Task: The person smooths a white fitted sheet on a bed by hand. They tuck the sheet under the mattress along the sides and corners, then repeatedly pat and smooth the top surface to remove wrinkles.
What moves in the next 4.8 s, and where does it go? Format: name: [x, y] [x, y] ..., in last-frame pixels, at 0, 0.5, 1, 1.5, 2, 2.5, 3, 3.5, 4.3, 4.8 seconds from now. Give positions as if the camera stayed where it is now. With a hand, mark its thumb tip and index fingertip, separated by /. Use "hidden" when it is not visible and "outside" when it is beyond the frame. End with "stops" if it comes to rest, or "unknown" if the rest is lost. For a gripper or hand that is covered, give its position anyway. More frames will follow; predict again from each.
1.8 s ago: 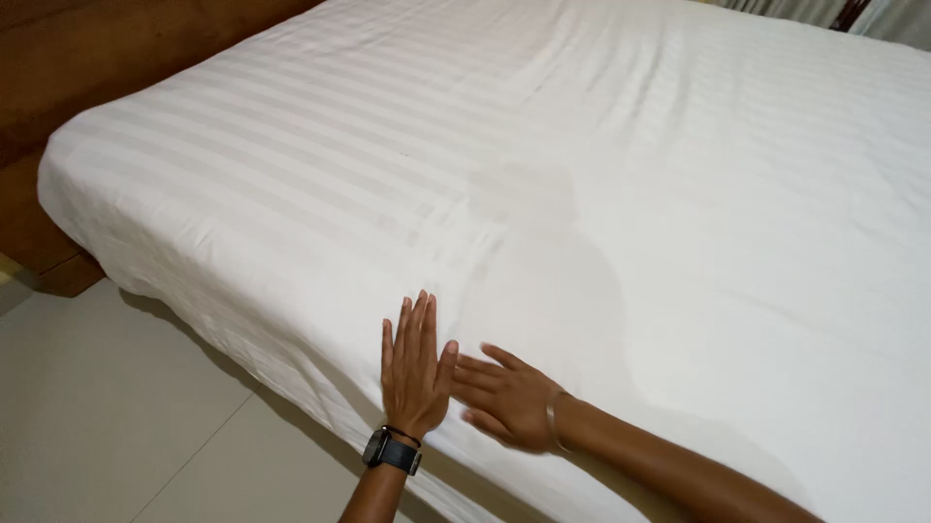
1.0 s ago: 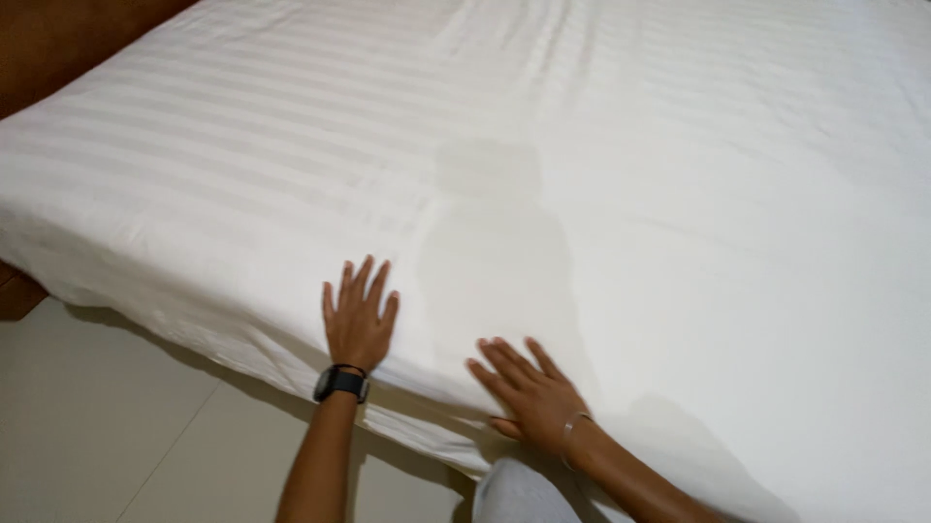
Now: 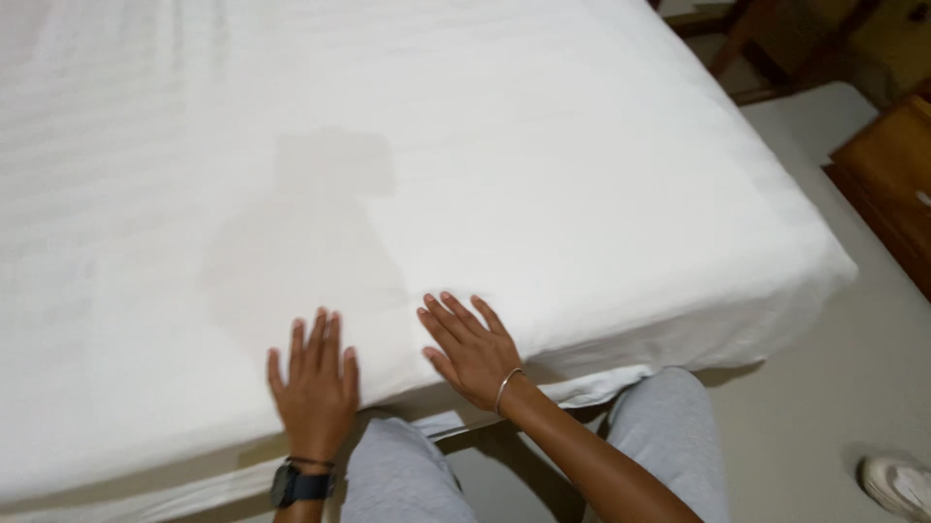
white striped fitted sheet: [349, 189] [407, 173] [450, 153] [488, 148] [499, 143] [493, 148] [470, 141] [441, 218] [433, 274] [443, 251]
left hand: [353, 354]/[332, 316] [452, 329]/[431, 284] [530, 327]/[510, 274] [534, 334]/[516, 279] [536, 335]/[517, 281] [541, 342]/[516, 278] [551, 331]/[524, 270] [522, 321]/[530, 280] [480, 404]/[501, 378] [494, 419]/[512, 390]
right hand: [426, 352]/[424, 308] [622, 284]/[627, 250] [576, 286]/[580, 250] [736, 235]/[768, 216] [762, 235]/[778, 218] [631, 284]/[651, 249] [678, 270]/[666, 245] [539, 293]/[530, 260] [529, 394]/[509, 384] [548, 378]/[533, 372]

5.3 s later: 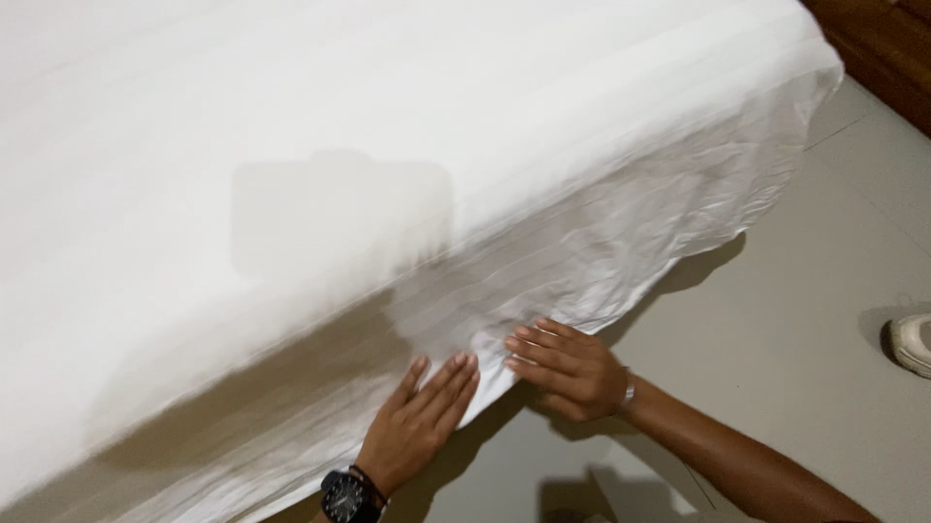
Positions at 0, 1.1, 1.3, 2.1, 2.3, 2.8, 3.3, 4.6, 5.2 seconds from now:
white striped fitted sheet: [335, 189] [416, 140] [427, 133] [418, 132] [421, 128] [421, 138] [406, 150] [247, 304] [224, 334]
left hand: [457, 411]/[476, 370] [463, 423]/[483, 401] [465, 421]/[478, 404] [466, 423]/[480, 404] [466, 423]/[483, 406] [467, 422]/[486, 404] [470, 423]/[497, 400] [405, 365]/[378, 327] [106, 518]/outside
right hand: [535, 394]/[510, 361] [720, 131]/[782, 88] [595, 210]/[597, 168] [789, 135]/[809, 105] [751, 185]/[802, 147] [605, 298]/[591, 263] [753, 201]/[738, 172] [538, 376]/[518, 376] [535, 368]/[522, 373]

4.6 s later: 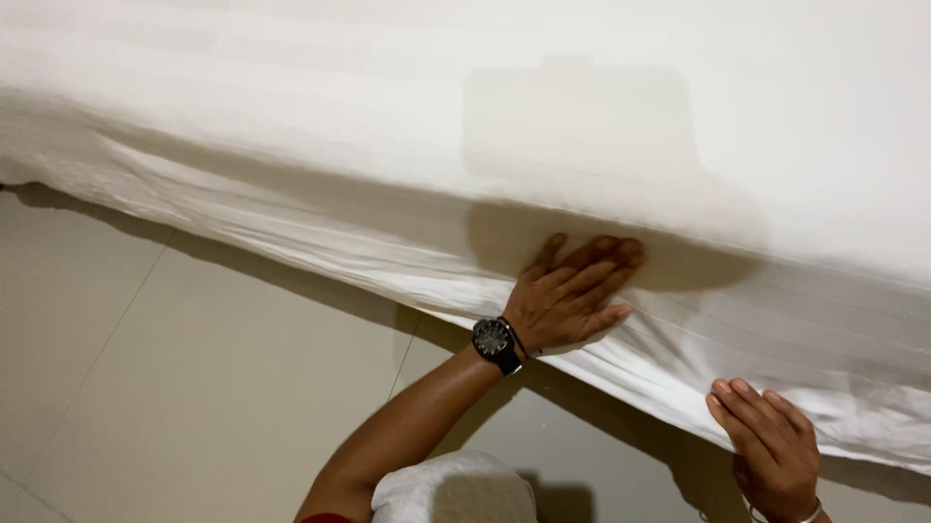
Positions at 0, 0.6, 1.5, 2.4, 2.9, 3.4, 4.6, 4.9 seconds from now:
white striped fitted sheet: [538, 153] [504, 163] [471, 148] [340, 136] [267, 97] [213, 122] [293, 35] [225, 69]
left hand: [632, 307]/[641, 257] [352, 232]/[314, 202] [326, 145]/[329, 97] [241, 136]/[241, 89] [219, 122]/[210, 78] [131, 135]/[106, 92] [151, 190]/[122, 142] [169, 163]/[125, 109]
right hand: [730, 420]/[710, 402] [725, 410]/[706, 401] [723, 245]/[779, 154] [593, 245]/[587, 118] [518, 239]/[497, 121] [363, 230]/[337, 120] [259, 257]/[233, 239] [277, 268]/[257, 258]

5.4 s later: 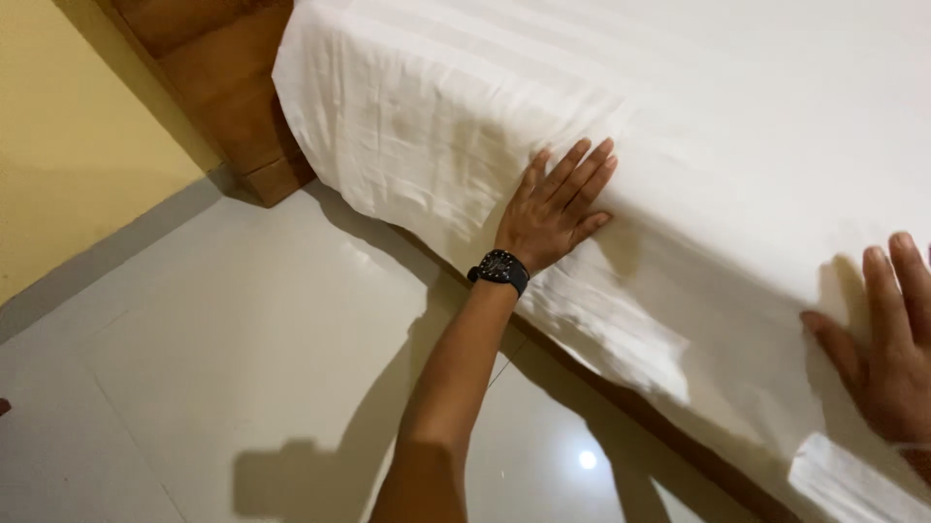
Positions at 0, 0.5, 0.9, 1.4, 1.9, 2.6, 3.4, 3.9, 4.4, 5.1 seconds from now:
white striped fitted sheet: [669, 182] [744, 146] [695, 153] [647, 169] [650, 161] [663, 159] [601, 191] [635, 187] [687, 222] [745, 221]
left hand: [612, 213]/[613, 159] [570, 193]/[597, 154] [475, 218]/[450, 215] [531, 270]/[519, 234] [544, 280]/[561, 257] [586, 314]/[617, 289] [584, 385]/[604, 364] [587, 390]/[576, 395] [540, 382]/[583, 374] [603, 297]/[570, 242]
right hand: [809, 320]/[864, 255] [678, 245]/[648, 194] [562, 301]/[545, 247] [549, 221]/[529, 179] [540, 202]/[524, 177] [527, 178]/[524, 100] [442, 196]/[420, 155] [515, 335]/[524, 326] [627, 291]/[589, 259] [618, 245]/[606, 180]

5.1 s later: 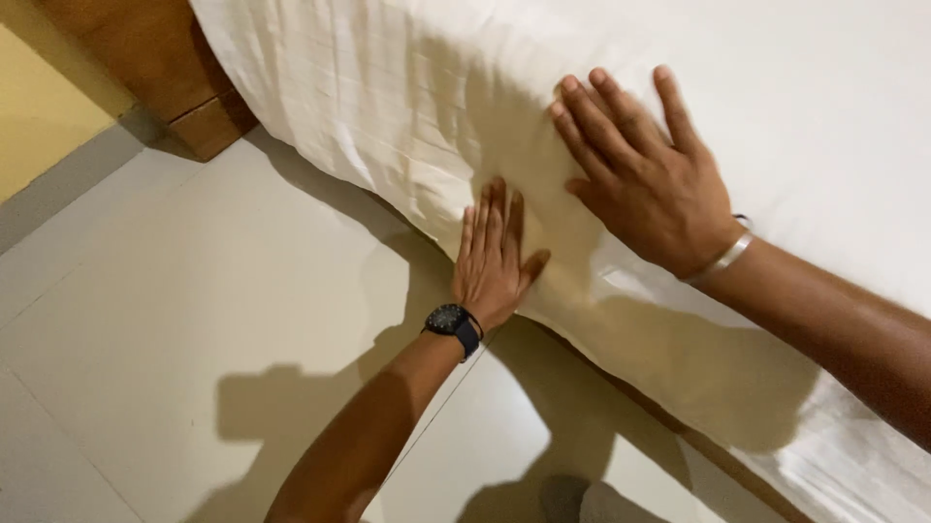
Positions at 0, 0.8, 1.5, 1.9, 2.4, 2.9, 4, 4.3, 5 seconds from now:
white striped fitted sheet: [698, 160] [515, 112] [548, 49] [533, 30] [500, 52] outside outside outside outside
left hand: [548, 250]/[513, 190] [538, 289]/[519, 226] [539, 252]/[518, 209] [513, 200]/[468, 146] [507, 211]/[475, 162] [537, 176]/[504, 140] outside outside outside
right hand: [562, 187]/[549, 108] [334, 143]/[314, 68] [386, 155]/[367, 141] [369, 33]/outside [306, 105]/[287, 35] [393, 105]/[369, 77] outside outside outside

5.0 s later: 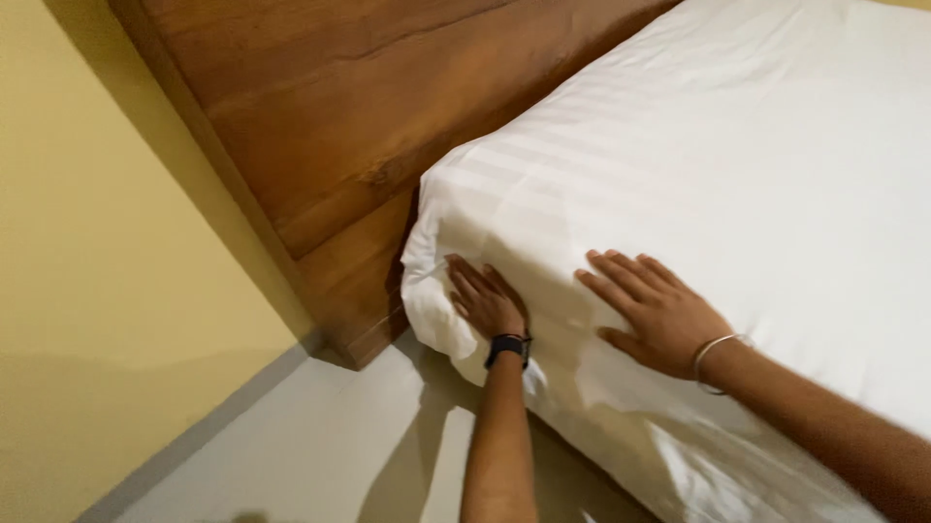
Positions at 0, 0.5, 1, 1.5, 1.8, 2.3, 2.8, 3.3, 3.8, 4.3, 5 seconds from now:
white striped fitted sheet: [713, 232] [724, 233] [732, 210] [725, 209] [723, 209] [716, 220] [729, 237] [724, 236] [723, 221] [700, 218] [684, 212]
left hand: [486, 270]/[455, 259] [479, 289]/[447, 276] [458, 329]/[443, 327] [446, 315]/[434, 320] [461, 338]/[442, 345] [469, 363]/[471, 372] [469, 373]/[463, 381] [462, 354]/[461, 364] [460, 366]/[462, 370] [451, 362]/[455, 371] [446, 361]/[451, 369]
right hand: [599, 335]/[580, 274] [560, 299]/[554, 233] [504, 300]/[485, 268] [540, 338]/[518, 318] [521, 276]/[501, 232] [512, 389]/[499, 360] [492, 305]/[474, 261] [519, 427]/[507, 411] [507, 304]/[488, 276] [492, 282]/[473, 238] [539, 313]/[514, 274]

